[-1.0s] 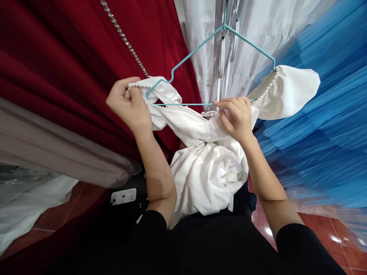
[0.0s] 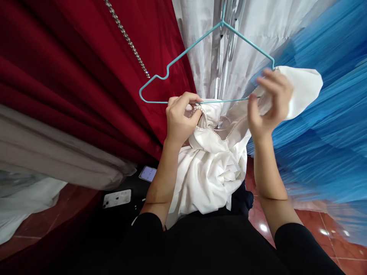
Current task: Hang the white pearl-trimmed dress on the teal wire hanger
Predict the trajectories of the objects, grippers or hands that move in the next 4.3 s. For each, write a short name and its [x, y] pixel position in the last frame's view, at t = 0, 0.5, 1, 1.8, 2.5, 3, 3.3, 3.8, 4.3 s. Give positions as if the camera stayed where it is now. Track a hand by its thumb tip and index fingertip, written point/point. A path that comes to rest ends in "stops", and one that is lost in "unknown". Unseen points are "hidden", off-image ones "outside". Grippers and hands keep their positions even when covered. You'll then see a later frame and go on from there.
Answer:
teal wire hanger: [219, 66] [217, 67] [218, 67] [227, 68] [227, 68] [224, 66] [222, 69] stops
left hand: [196, 111]/[201, 107] [195, 109]/[203, 107] [196, 109]/[204, 107] [176, 123]/[172, 119] [177, 62]/[182, 69] [213, 104]/[224, 106] [211, 107]/[222, 109] [210, 106]/[220, 107] [190, 95]/[192, 85]
right hand: [250, 96]/[252, 82] [282, 70]/[276, 62] [266, 106]/[263, 104] [234, 107]/[228, 105] [231, 112]/[229, 111] [245, 114]/[243, 113] [303, 95]/[306, 92] [272, 80]/[276, 65] [221, 112]/[215, 105]

